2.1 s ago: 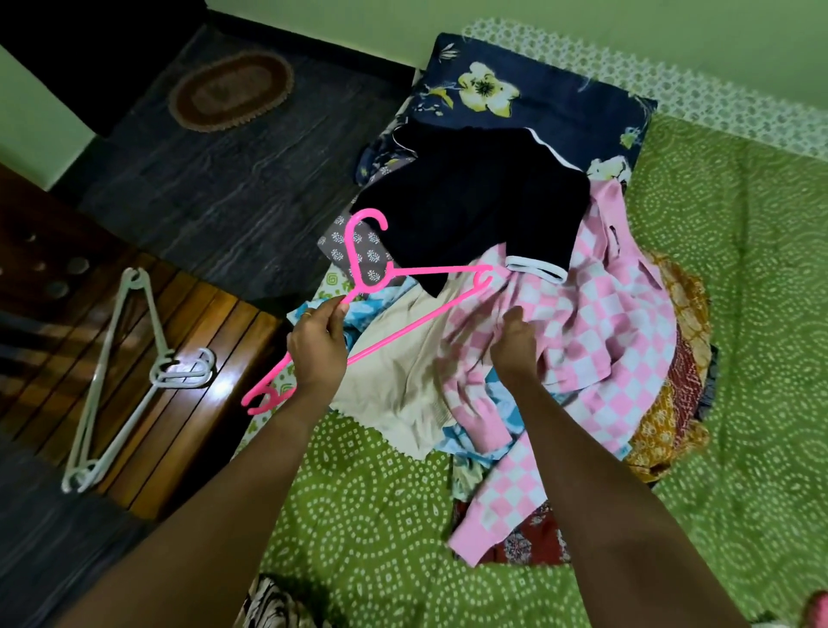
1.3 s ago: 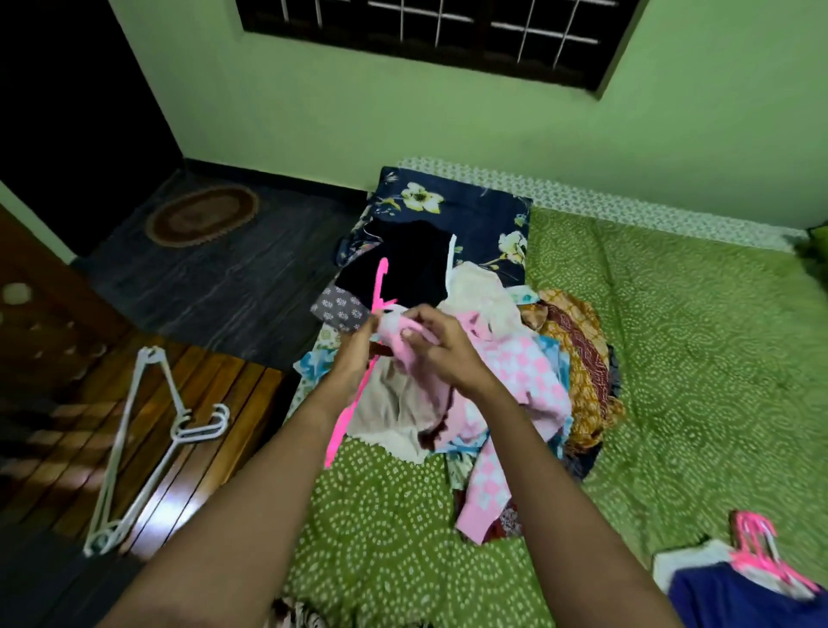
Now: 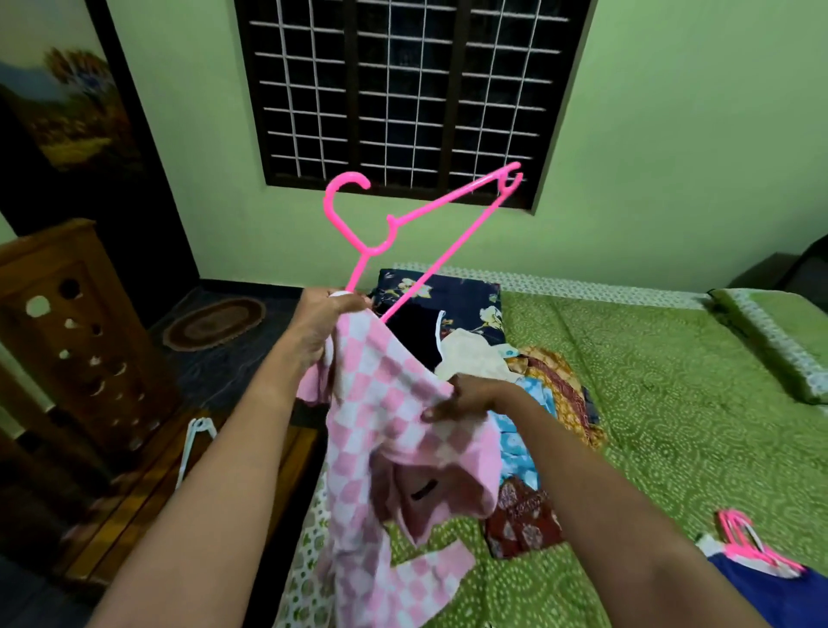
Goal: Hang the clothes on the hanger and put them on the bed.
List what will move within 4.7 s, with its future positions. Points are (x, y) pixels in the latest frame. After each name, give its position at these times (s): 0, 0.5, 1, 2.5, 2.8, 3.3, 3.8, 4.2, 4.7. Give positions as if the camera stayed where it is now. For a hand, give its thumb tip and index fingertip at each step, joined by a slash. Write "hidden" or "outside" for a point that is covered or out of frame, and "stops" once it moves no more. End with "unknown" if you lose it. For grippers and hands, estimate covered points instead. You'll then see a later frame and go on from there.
pink plastic hanger: (382, 262) (407, 262) (454, 254) (426, 244) (408, 270) (407, 300) (410, 318) (394, 315) (410, 300)
pink and white checkered sweater: (395, 434) (458, 391) (427, 383) (436, 390) (451, 410) (522, 396) (493, 392) (464, 378) (464, 374)
left hand: (367, 307)/(368, 304) (430, 308)/(420, 277) (441, 288)/(439, 293) (385, 267)/(402, 265) (391, 289)/(382, 287) (371, 304)/(381, 302) (379, 316)/(388, 315) (375, 317)/(385, 313) (382, 306)/(361, 300)
right hand: (422, 416)/(439, 415) (440, 312)/(436, 304) (451, 318)/(472, 287) (494, 366)/(481, 340) (499, 315)/(494, 312) (554, 281)/(548, 275) (519, 280)/(514, 277) (423, 286)/(422, 256) (426, 276)/(442, 281)

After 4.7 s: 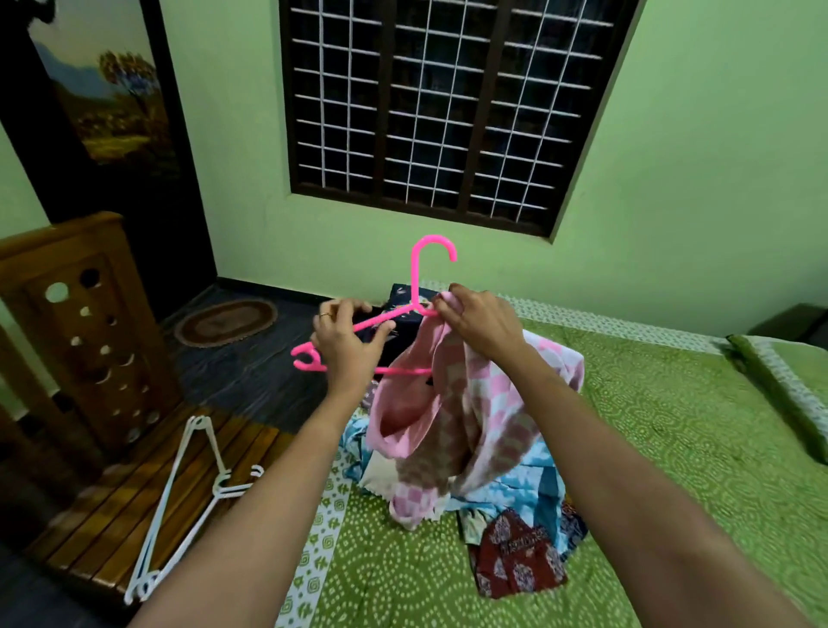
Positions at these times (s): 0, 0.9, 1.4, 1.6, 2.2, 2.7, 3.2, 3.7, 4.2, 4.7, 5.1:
pink plastic hanger: (418, 320) (469, 331) (460, 335) (454, 327) (402, 313) (394, 343) (470, 413) outside outside outside outside
pink and white checkered sweater: (466, 401) (465, 419) (456, 425) (442, 421) (399, 395) (393, 438) (447, 513) outside outside outside outside
left hand: (389, 324)/(369, 316) (339, 375)/(350, 370) (416, 339)/(412, 344) (433, 328)/(412, 306) (370, 304)/(372, 302) (362, 342)/(347, 348) (450, 475)/(422, 464) outside unknown
right hand: (436, 297)/(452, 304) (501, 308)/(515, 324) (488, 316)/(500, 328) (480, 315)/(489, 337) (454, 329)/(463, 303) (417, 332)/(426, 331) (552, 462)/(557, 455) outside unknown

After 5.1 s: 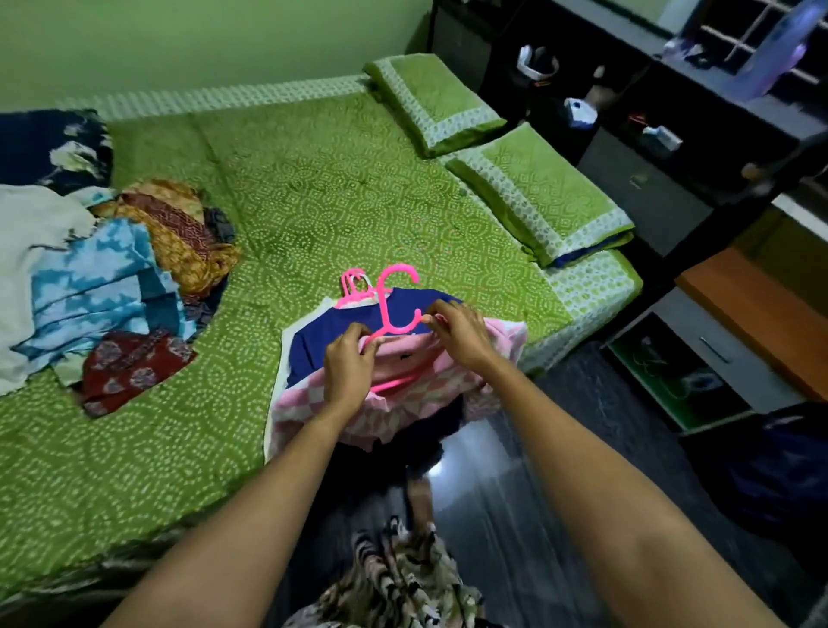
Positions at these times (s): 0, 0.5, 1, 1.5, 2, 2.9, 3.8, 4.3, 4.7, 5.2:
pink plastic hanger: (395, 335) (357, 305) (345, 292) stops
pink and white checkered sweater: (404, 388) (389, 381) (351, 328) stops
left hand: (375, 339)/(369, 336) (347, 273)/(343, 274) (329, 268)/(336, 277) (168, 285)/(190, 284) outside outside outside outside outside outside
right hand: (421, 318)/(428, 320) (385, 263)/(387, 269) (361, 254)/(353, 269) (229, 245)/(227, 270) outside outside outside outside outside outside

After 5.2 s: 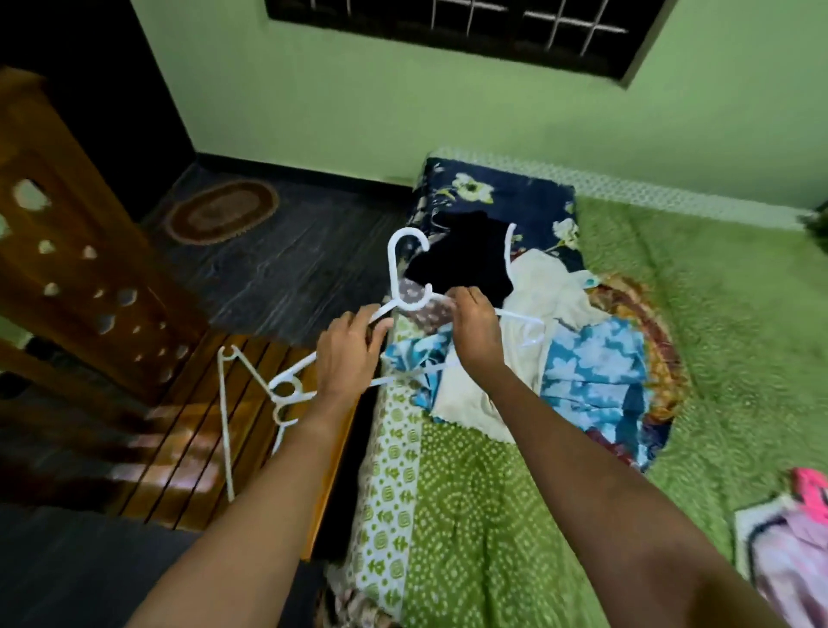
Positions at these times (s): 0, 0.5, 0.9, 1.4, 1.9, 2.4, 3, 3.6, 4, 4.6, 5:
white plastic hanger: (406, 330) (474, 314) (413, 321) (403, 319) (409, 322) (430, 254) (421, 138) (460, 192) (610, 141) (625, 171) (598, 148)
black T-shirt with white trim: (466, 256) (466, 256) (466, 256) (466, 256) (472, 265) (463, 281) (365, 373) (480, 370) (487, 365) (536, 352) (512, 338)
left hand: (384, 315)/(377, 310) (448, 310)/(444, 301) (396, 319)/(390, 311) (388, 315)/(381, 310) (394, 319)/(390, 317) (455, 302)/(439, 272) (401, 205)/(379, 235) (552, 300)/(466, 242) (586, 185)/(572, 221) (685, 261)/(591, 215) (581, 180)/(566, 226)
right hand: (459, 308)/(452, 297) (527, 284)/(522, 284) (485, 323)/(481, 323) (468, 330)/(470, 335) (474, 320)/(479, 317) (456, 261)/(475, 274) (388, 345)/(404, 295) (494, 273)/(480, 264) (590, 273)/(594, 272) (580, 227)/(615, 243) (667, 273)/(632, 271)

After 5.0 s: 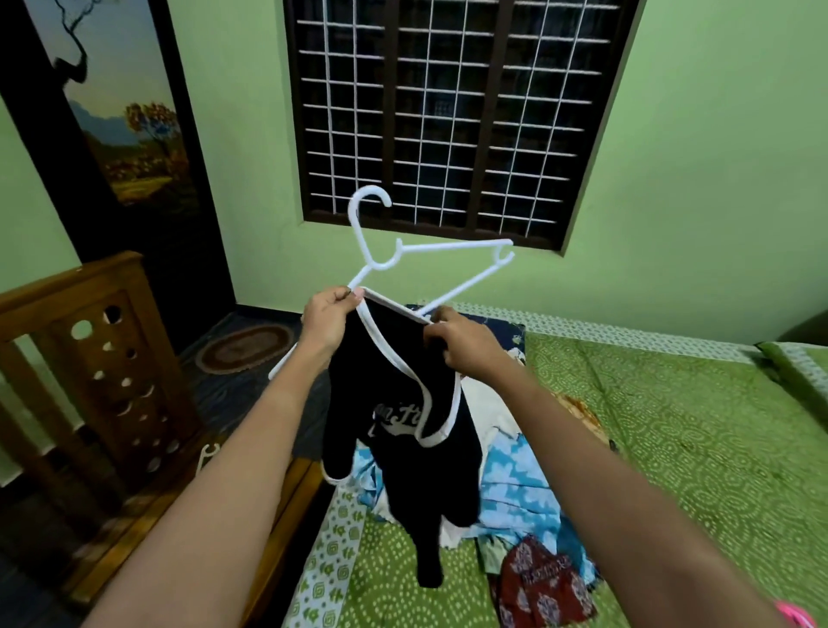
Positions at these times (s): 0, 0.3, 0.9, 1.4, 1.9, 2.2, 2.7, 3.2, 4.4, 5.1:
white plastic hanger: (388, 278) (365, 269) (372, 322) (380, 342) (373, 337) (377, 340) (380, 337) (386, 335) (387, 328) (383, 327)
black T-shirt with white trim: (408, 414) (379, 393) (495, 432) (516, 421) (464, 427) (477, 420) (475, 403) (472, 407) (478, 433) (470, 432)
left hand: (363, 290)/(363, 312) (334, 284)/(333, 294) (333, 308)/(334, 312) (341, 323)/(346, 328) (334, 323)/(340, 324) (345, 328)/(350, 329) (350, 325)/(354, 327) (355, 317)/(360, 318) (432, 358)/(452, 373) (448, 406)/(419, 393)
right hand: (447, 344)/(432, 345) (488, 362)/(480, 345) (488, 323)/(492, 324) (522, 323)/(499, 329) (494, 328)/(466, 301) (446, 322)/(431, 312) (432, 306)/(419, 308) (410, 300)/(434, 321) (411, 303)/(438, 325) (411, 297)/(439, 327)

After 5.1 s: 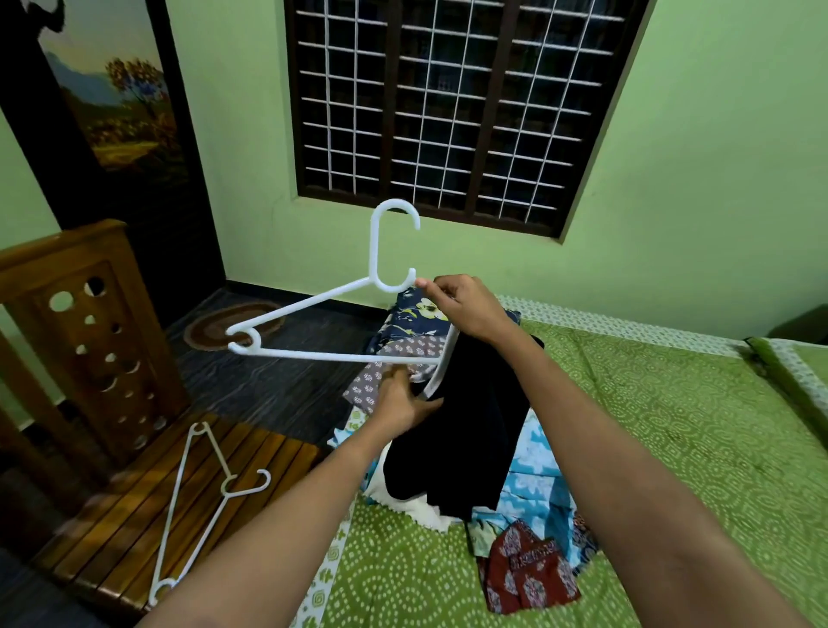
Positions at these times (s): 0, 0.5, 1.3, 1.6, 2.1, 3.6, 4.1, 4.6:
white plastic hanger: (386, 311) (397, 309) (433, 333) (450, 357) (418, 342) (368, 323) (384, 298) (374, 310)
black T-shirt with white trim: (468, 421) (483, 427) (460, 437) (457, 422) (415, 430) (362, 395) (363, 397) (374, 380)
left hand: (450, 394)/(419, 380) (439, 408)/(427, 430) (342, 413)/(362, 396) (311, 389)/(332, 380) (402, 330)/(394, 326) (340, 317)/(339, 320) (360, 273)/(358, 279) (344, 304)/(349, 302)
right hand: (417, 280)/(444, 313) (430, 275)/(465, 305) (464, 303)/(506, 329) (472, 342)/(514, 354) (451, 353)/(472, 357) (440, 362)/(458, 348) (429, 353)/(450, 351) (514, 289)/(514, 294)

